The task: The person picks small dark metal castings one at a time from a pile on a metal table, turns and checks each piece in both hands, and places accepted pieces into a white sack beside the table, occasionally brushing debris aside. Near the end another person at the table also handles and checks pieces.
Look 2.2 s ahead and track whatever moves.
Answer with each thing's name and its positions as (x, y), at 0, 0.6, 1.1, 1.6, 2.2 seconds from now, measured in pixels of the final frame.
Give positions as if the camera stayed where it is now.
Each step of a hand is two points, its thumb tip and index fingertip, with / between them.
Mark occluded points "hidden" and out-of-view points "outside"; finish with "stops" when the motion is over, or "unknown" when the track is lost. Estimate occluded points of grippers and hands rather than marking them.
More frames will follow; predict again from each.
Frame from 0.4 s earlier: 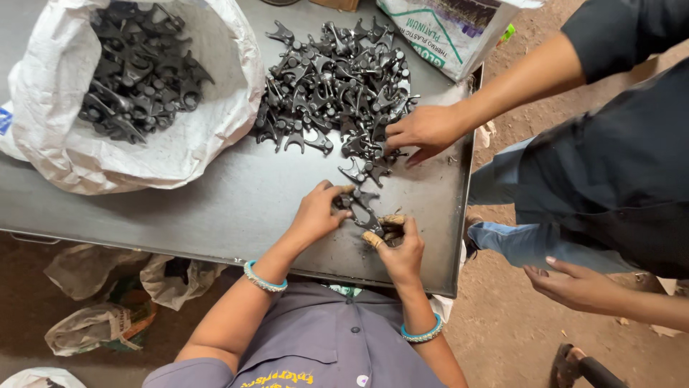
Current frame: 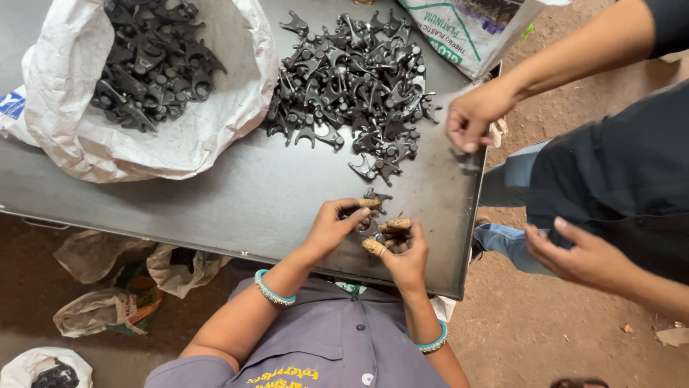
left hand: (373, 208)/(378, 199) (369, 221)/(365, 215) (359, 200)/(367, 218) (370, 229)/(368, 222) (375, 221)/(370, 222)

